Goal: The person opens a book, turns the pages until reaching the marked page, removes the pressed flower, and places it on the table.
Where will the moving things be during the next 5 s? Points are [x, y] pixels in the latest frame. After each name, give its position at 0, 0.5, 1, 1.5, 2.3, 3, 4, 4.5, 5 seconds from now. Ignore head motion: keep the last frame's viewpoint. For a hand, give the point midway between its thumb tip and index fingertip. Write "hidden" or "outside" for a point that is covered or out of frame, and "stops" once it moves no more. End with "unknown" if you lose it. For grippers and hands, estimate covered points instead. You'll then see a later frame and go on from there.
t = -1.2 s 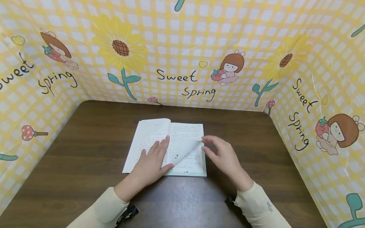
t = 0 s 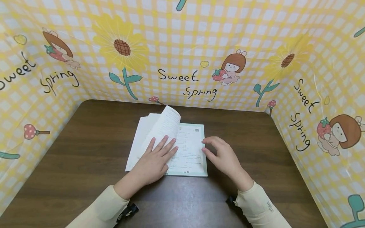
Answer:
right hand: [196, 146] [193, 150] [189, 154] [188, 165] [186, 166] [187, 166] [196, 165] [195, 159] [194, 156]

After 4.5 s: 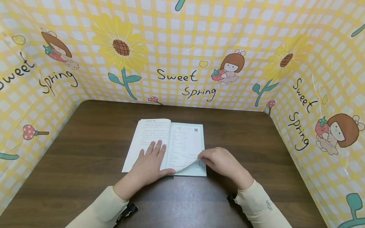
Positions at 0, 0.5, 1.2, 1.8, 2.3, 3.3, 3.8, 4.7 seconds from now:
right hand: [194, 159] [193, 155] [197, 144] [197, 144] [197, 144] stops

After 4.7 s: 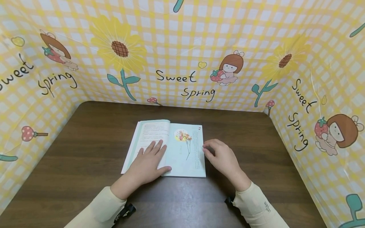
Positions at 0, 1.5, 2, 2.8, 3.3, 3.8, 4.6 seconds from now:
right hand: [197, 148] [186, 150] [182, 155] [195, 151] [197, 150] stops

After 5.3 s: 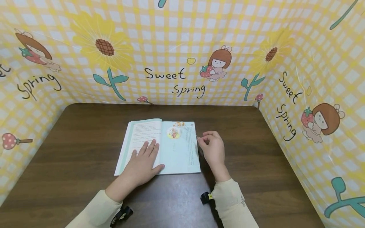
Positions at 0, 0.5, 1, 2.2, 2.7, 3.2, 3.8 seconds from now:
pressed yellow flower sprig: [186, 128] [195, 124] [207, 126] [215, 133] [215, 134] [214, 135] hidden
right hand: [194, 140] [203, 136] [214, 137] [221, 143] stops

